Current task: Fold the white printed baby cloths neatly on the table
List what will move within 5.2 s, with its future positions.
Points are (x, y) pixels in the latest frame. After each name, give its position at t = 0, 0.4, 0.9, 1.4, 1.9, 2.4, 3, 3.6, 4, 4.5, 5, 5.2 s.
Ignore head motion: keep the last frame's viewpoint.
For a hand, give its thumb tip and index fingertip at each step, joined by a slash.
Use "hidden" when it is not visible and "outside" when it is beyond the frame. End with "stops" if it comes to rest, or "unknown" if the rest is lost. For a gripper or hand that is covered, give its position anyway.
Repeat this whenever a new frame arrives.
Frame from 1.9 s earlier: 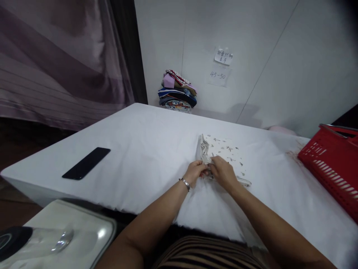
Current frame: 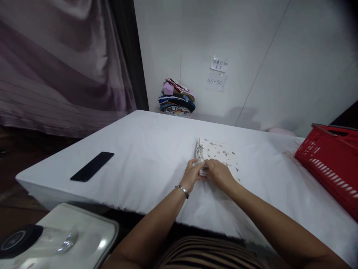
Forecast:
white printed baby cloth: (218, 158) (218, 162) (218, 162) (222, 165) (222, 166) (222, 164) (221, 164) (222, 163) (220, 164) stops
left hand: (205, 163)/(199, 160) (205, 167)/(197, 164) (205, 165)/(198, 161) (210, 178)/(204, 174) (210, 183)/(203, 178) (211, 184)/(207, 185) (193, 152)/(194, 151) (196, 145)/(202, 141) (196, 144)/(200, 143) stops
right hand: (210, 170)/(205, 167) (221, 184)/(214, 170) (241, 189)/(235, 176) (248, 189)/(241, 178) (250, 188)/(242, 178) (203, 157)/(201, 158) (201, 165)/(197, 160) (199, 173)/(197, 159) (195, 182)/(192, 166) (195, 184)/(190, 170) (193, 187)/(189, 172) (192, 188)/(188, 173)

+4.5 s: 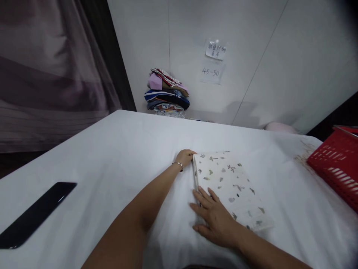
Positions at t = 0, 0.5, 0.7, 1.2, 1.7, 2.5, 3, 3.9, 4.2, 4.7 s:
white printed baby cloth: (225, 185) (227, 187) (226, 186) (230, 191) (226, 188) (229, 188) (238, 191) (247, 198) stops
left hand: (194, 156)/(197, 155) (194, 157)/(200, 158) (192, 157)/(198, 157) (214, 170)/(211, 159) (214, 170)/(211, 159) (219, 190)/(216, 176) (229, 206)/(227, 191) (235, 217)/(237, 219) (238, 216)/(236, 215) (240, 223)/(238, 220)
right hand: (198, 231)/(188, 205) (194, 240)/(187, 209) (193, 241)/(186, 210) (193, 256)/(186, 218) (229, 218)/(225, 195) (257, 195)/(255, 190) unknown

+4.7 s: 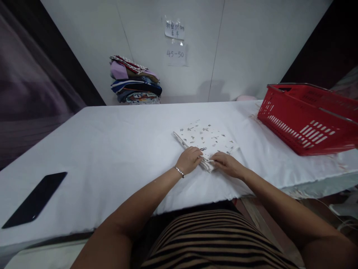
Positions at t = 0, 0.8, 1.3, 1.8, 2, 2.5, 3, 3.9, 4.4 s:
left hand: (203, 158)/(203, 158) (204, 167)/(200, 168) (208, 165)/(205, 165) (207, 164)/(206, 169) (209, 166)/(208, 169) (209, 169)/(206, 174) (179, 147)/(180, 143) (176, 136)/(180, 134) (173, 134)/(176, 134)
right hand: (212, 163)/(208, 164) (213, 169)/(207, 164) (213, 161)/(209, 159) (212, 162)/(208, 157) (210, 161)/(206, 156) (213, 172)/(205, 164) (213, 171)/(205, 166) stops

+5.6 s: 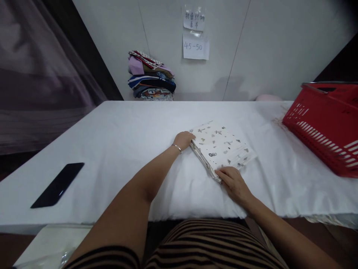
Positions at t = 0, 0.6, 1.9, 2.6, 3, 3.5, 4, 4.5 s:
left hand: (190, 139)/(195, 139) (207, 163)/(207, 164) (208, 168)/(210, 172) (204, 159)/(205, 158) (200, 152)/(199, 149) (191, 143)/(189, 141) (180, 142)/(186, 136) (192, 141)/(193, 139)

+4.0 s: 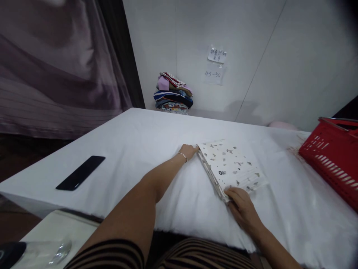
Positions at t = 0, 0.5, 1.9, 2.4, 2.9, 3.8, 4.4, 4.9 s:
white printed baby cloth: (229, 166) (230, 167) (227, 166) (226, 166) (226, 166) (226, 166) (226, 164) (194, 165)
left hand: (192, 153)/(198, 149) (203, 154)/(205, 153) (201, 143)/(198, 148) (199, 143)/(198, 145) (199, 147)/(196, 148) (201, 148)/(198, 142) (202, 140)/(199, 134) (190, 104)/(189, 106)
right hand: (232, 201)/(225, 192) (232, 201)/(225, 192) (231, 199)/(219, 191) (230, 198)/(219, 192) (229, 199)/(219, 192) (227, 200)/(218, 191) (232, 195)/(219, 183) (236, 172)/(230, 158)

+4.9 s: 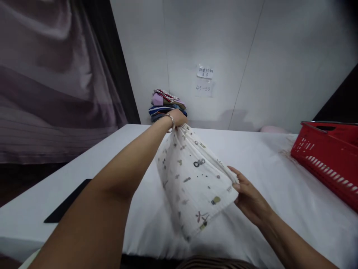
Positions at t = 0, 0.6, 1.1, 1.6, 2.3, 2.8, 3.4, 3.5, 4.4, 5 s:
white printed baby cloth: (194, 179) (200, 190) (199, 191) (198, 191) (199, 192) (200, 189) (201, 190) (201, 189) (202, 188) (204, 188)
left hand: (185, 119)/(184, 120) (203, 149)/(197, 152) (200, 161)/(204, 160) (199, 161)/(202, 160) (202, 159)/(202, 157) (203, 153)/(203, 150) (199, 153)/(203, 147) (200, 153)/(201, 146) (207, 166)/(204, 157) (195, 236)/(202, 203)
right hand: (234, 183)/(227, 168) (232, 185)/(230, 181) (225, 186)/(225, 187) (226, 183)/(228, 188) (228, 184)/(227, 186) (229, 184)/(228, 186) (230, 184)/(225, 177) (230, 182)/(224, 174) (225, 178)/(221, 172) (225, 184)/(227, 187)

